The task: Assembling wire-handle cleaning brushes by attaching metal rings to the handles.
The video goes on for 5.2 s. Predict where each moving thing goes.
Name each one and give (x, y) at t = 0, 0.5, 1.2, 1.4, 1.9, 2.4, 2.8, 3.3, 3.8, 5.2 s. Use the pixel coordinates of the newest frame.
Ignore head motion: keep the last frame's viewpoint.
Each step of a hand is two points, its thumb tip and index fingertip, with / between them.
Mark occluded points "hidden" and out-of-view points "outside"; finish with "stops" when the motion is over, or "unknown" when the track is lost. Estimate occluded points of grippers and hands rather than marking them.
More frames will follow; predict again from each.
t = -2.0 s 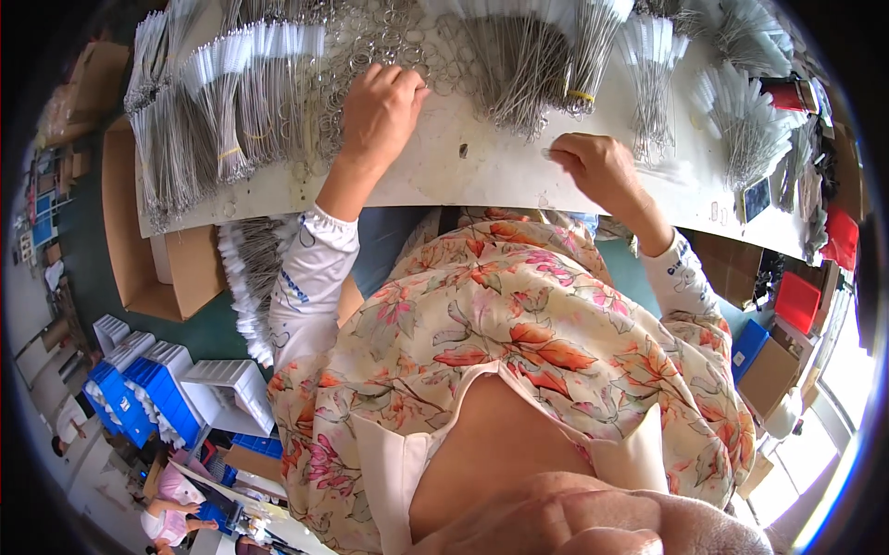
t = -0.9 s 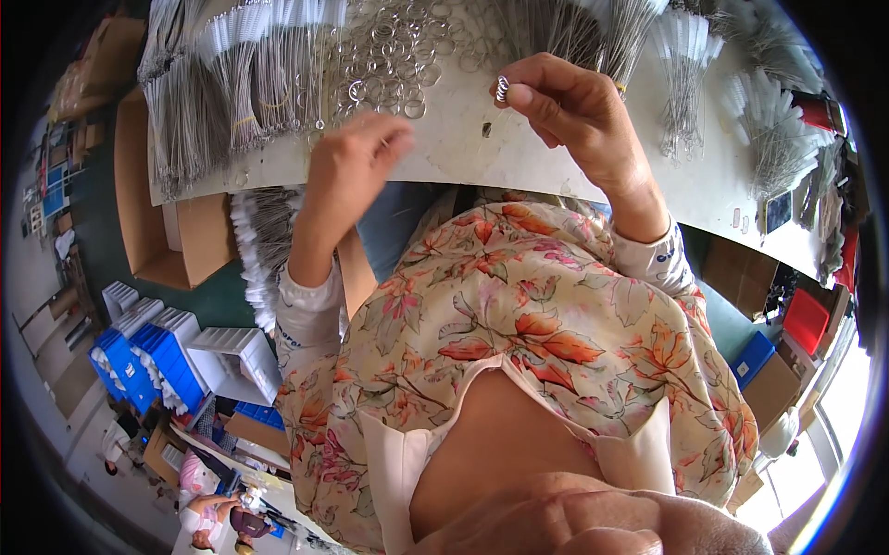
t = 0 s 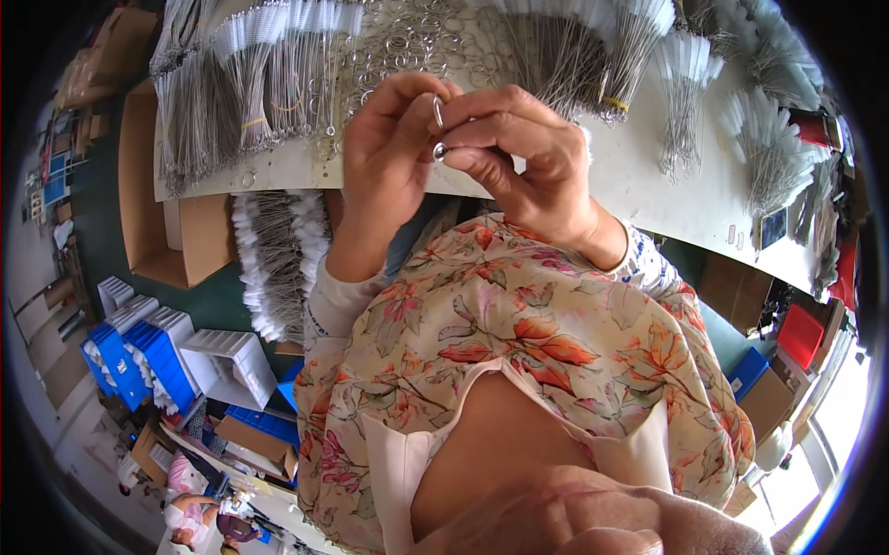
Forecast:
bunch of white wire-handle brushes: (520, 161) (525, 143) (453, 116) (509, 155) (509, 163) stops
metal ring: (438, 112) (430, 106) (429, 92) (389, 160) (404, 155) (404, 155) (404, 155) (404, 155) (404, 155) hidden
bunch of white wire-handle brushes: hidden hidden hidden hidden hidden hidden (653, 60) (793, 152) (809, 159) (549, 142)
left hand: (419, 102)/(441, 87) (424, 120)/(430, 73) (413, 92)/(423, 56) (335, 49)/(323, 50) (303, 39)/(305, 41) (184, 117)/(182, 122) (176, 125)/(178, 124) (163, 102)/(169, 90) (240, 49)/(265, 42) (534, 141)/(529, 118)
right hand: (451, 157)/(449, 144) (462, 142)/(453, 129) (453, 117)/(449, 115) (421, 152)/(416, 141) (511, 28)/(520, 23) (721, 62)/(709, 55) (670, 86)/(677, 85) (797, 155)/(797, 159) (827, 145)/(820, 142) (544, 135)/(533, 152)

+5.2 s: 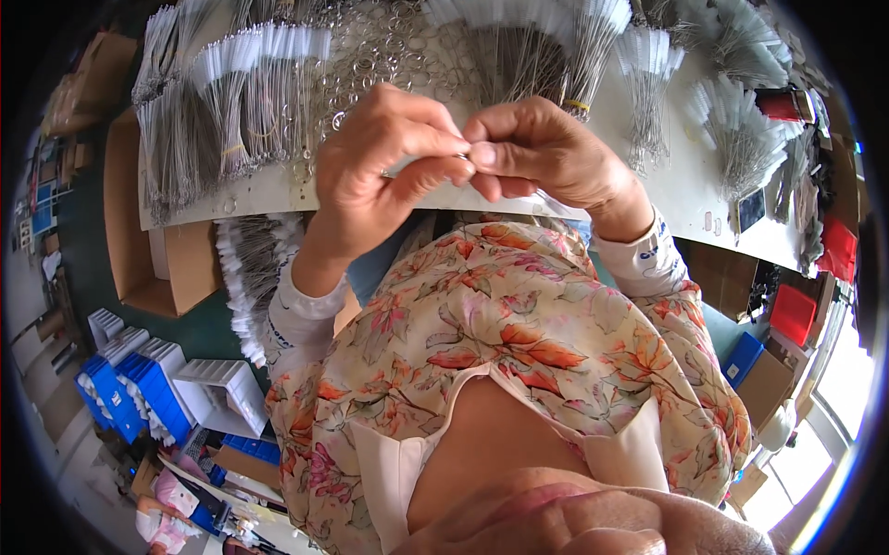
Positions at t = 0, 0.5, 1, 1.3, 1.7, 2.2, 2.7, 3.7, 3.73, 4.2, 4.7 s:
bunch of white wire-handle brushes: (545, 198) (471, 168) (398, 173) (383, 164) (358, 153) (371, 148) (335, 151) (283, 278) (283, 280) (278, 295) hidden
metal ring: hidden (374, 162) (357, 169) (361, 150) (321, 119) (322, 102) (318, 114) hidden hidden hidden hidden
bunch of white wire-handle brushes: (483, 161) (580, 183) (398, 185) (402, 178) (353, 102) (349, 128) (346, 132) (285, 274) (285, 275) (279, 293) hidden
left hand: (467, 163)/(458, 140) (372, 163)/(365, 166) (346, 168)/(361, 146) (359, 156)/(366, 120) (326, 129)/(310, 79) (305, 114)/(306, 58) (289, 105)/(307, 95) (186, 238)/(203, 215) (193, 233)/(208, 211) (311, 293)/(309, 287) (316, 286)/(309, 273)
right hand: (476, 155)/(470, 174) (529, 171)/(525, 165) (399, 190)/(395, 186) (406, 175)/(399, 184) (364, 90)/(351, 104) (359, 98)/(347, 103) (368, 113)/(354, 105) (243, 238)/(230, 214) (241, 237)/(229, 215) (363, 223)/(360, 221) (363, 207)/(361, 208)

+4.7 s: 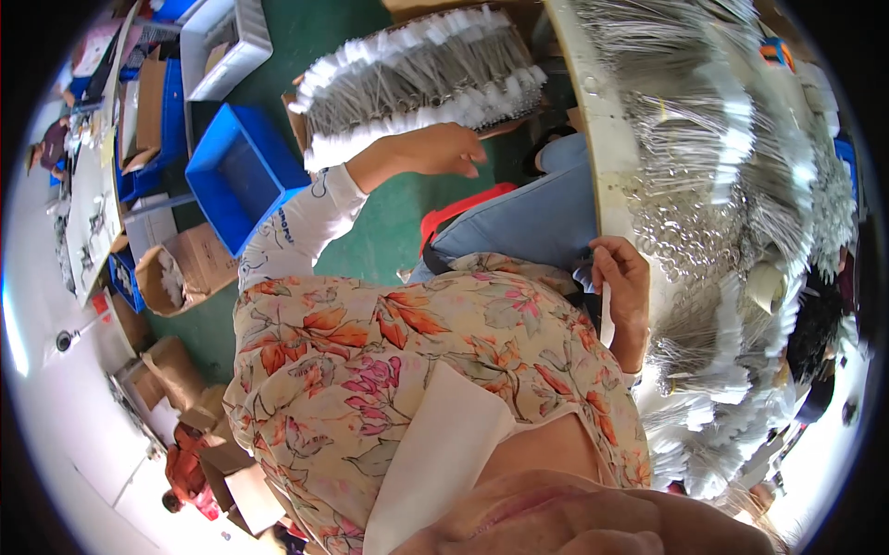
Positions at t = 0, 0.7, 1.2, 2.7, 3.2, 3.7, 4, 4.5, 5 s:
bunch of white wire-handle brushes: hidden hidden (776, 304) hidden (705, 436) hidden hidden hidden (729, 397)
left hand: (467, 174)/(476, 160) (753, 89)/(749, 84) (769, 60)/(761, 57) (771, 157)/(766, 148) (772, 144)/(769, 138) (782, 192)/(787, 179) (765, 197)/(757, 195) (741, 214)/(729, 221) (718, 399)/(731, 401)
right hand: (596, 252)/(591, 246) (730, 394)/(729, 389) (781, 307)/(775, 307) (760, 380)/(756, 381) (697, 439)/(697, 438) (725, 429)/(723, 431) (738, 440)/(734, 445) (763, 457)/(765, 458) (718, 430)/(730, 410)

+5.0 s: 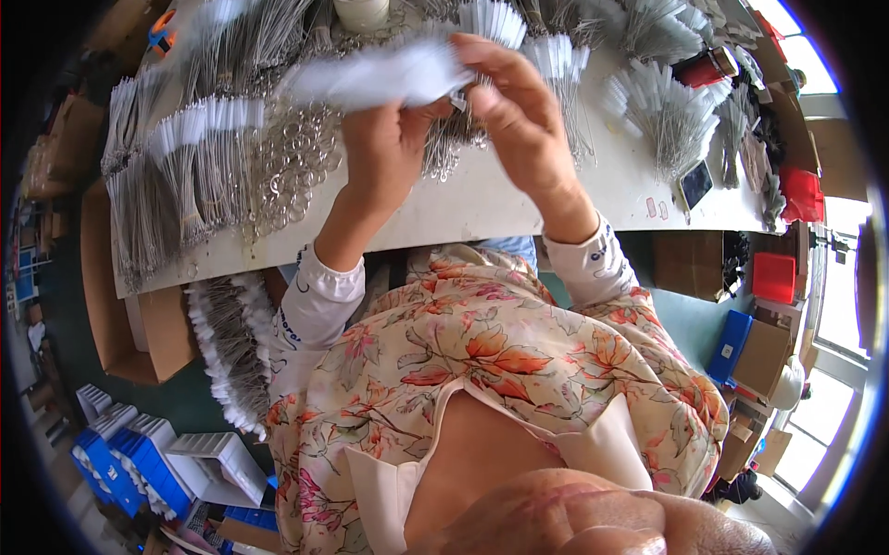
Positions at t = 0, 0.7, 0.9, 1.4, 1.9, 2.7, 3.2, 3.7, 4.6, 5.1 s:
bunch of white wire-handle brushes: (417, 80) (575, 184) (481, 233) (448, 194) (498, 183) (382, 191) (379, 206) (434, 191) (429, 204) (429, 204)
metal ring: (403, 184) (403, 184) (403, 184) (386, 188) (373, 208) (353, 192) (349, 200) (356, 198) (341, 208) (334, 212)
left hand: (432, 93)/(429, 71) (457, 232)/(457, 212) (441, 240)/(436, 226) (384, 188)/(380, 182) (367, 210)/(364, 185) (348, 203)/(341, 170) (343, 210)/(341, 176) (344, 201)/(350, 171) (253, 125)/(245, 129) (152, 148)/(163, 147)
right hand: (467, 87)/(449, 64) (512, 198)/(506, 194) (460, 241)/(455, 245) (427, 195)/(421, 194) (407, 232)/(388, 222) (365, 193)/(361, 195) (370, 212)/(368, 209) (373, 198)/(363, 189) (390, 70)/(402, 62) (452, 30)/(460, 10)

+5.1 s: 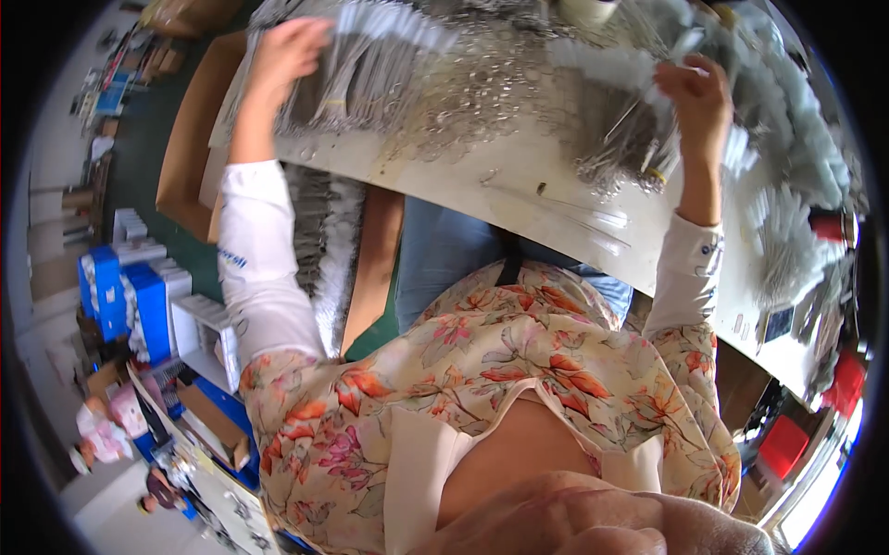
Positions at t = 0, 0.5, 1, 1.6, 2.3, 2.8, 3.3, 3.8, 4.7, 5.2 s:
bunch of white wire-handle brushes: (563, 211) (563, 211) (563, 211) (563, 211) (563, 211) (563, 211) (563, 211) (563, 211) (592, 216) (526, 217)
metal ring: (489, 179) (489, 179) (489, 179) (489, 179) (489, 179) (489, 179) (489, 179) (489, 179) (502, 172) (514, 192)
bunch of white wire-handle brushes: (664, 80) (758, 176) (783, 215) (801, 251) (808, 186) (610, 219) (654, 232) (716, 277) (537, 208) (538, 236)
left hand: (318, 23)/(328, 29) (258, 77)/(254, 82) (267, 33)/(272, 25) (342, 49)/(352, 55) (592, 138)/(608, 114) (634, 194)/(645, 186) (626, 277)/(650, 160) (544, 226)/(535, 202) (492, 159)/(502, 160) (506, 200)/(529, 170)
right hand: (662, 72)/(674, 58) (753, 182)/(754, 182) (805, 185)/(798, 184) (796, 242)/(800, 250) (796, 216)/(782, 175) (671, 150)/(651, 140) (603, 210)/(595, 197) (669, 261)/(668, 256) (540, 208)/(540, 202) (541, 233)/(533, 234)

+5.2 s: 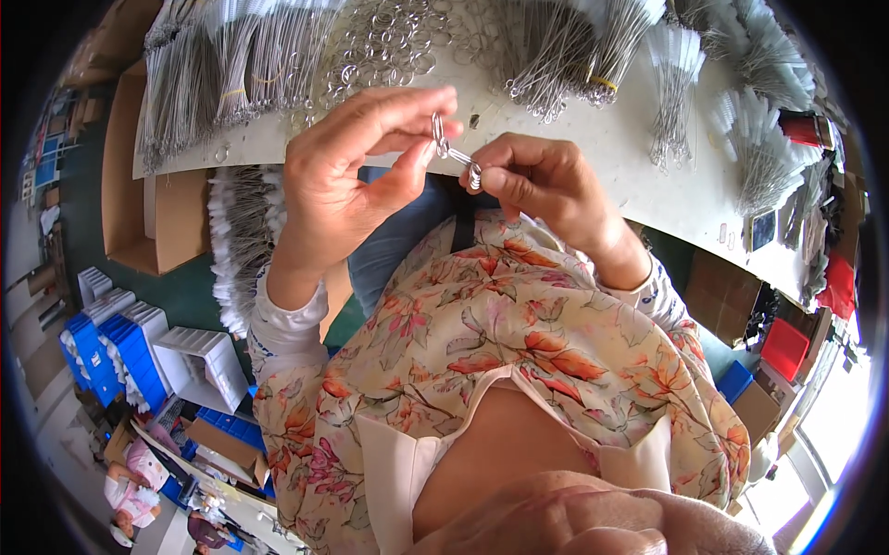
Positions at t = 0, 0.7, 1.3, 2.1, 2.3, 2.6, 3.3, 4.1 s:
bunch of white wire-handle brushes: (465, 161) (460, 163) (411, 167) (277, 244) (274, 276) (273, 296) hidden hidden
metal ring: (439, 135) (432, 117) (374, 128) hidden hidden hidden hidden hidden
bunch of white wire-handle brushes: (482, 180) (445, 138) (404, 160) (254, 269) (264, 288) (270, 298) hidden hidden
left hand: (431, 145)/(451, 102) (423, 117)/(449, 88) (352, 118)/(372, 106) (207, 219)/(226, 208) (292, 236)/(291, 237) (277, 296)/(275, 298) (244, 79)/(256, 65) outside
right hand: (485, 176)/(476, 179) (460, 134)/(455, 119) (411, 141)/(399, 132) (320, 178)/(317, 168) (362, 162)/(364, 157) (368, 162)/(371, 159) (447, 84)/(445, 77) outside

